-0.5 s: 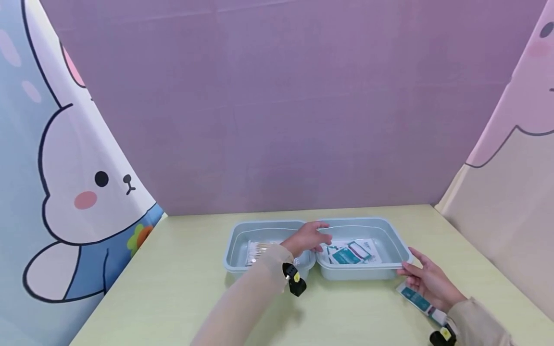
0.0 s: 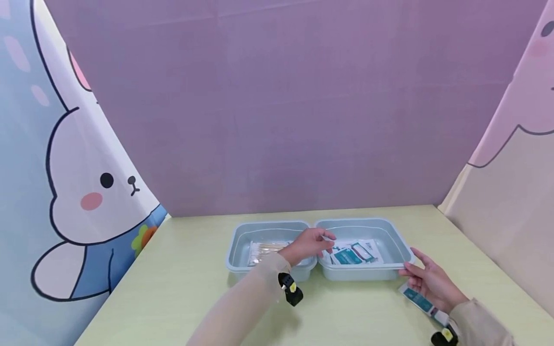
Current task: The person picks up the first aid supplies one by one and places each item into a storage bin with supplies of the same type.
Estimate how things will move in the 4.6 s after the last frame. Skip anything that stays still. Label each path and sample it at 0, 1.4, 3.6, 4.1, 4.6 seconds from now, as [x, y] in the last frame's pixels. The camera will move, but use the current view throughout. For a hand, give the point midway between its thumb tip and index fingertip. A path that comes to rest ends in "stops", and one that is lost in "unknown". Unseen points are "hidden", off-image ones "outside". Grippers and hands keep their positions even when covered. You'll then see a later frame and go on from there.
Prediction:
teal and white first aid packet: [428, 306] [428, 306] hidden [428, 301] [442, 283]
left hand: [335, 243] [224, 256] [229, 260] stops
right hand: [408, 255] [439, 286] unknown

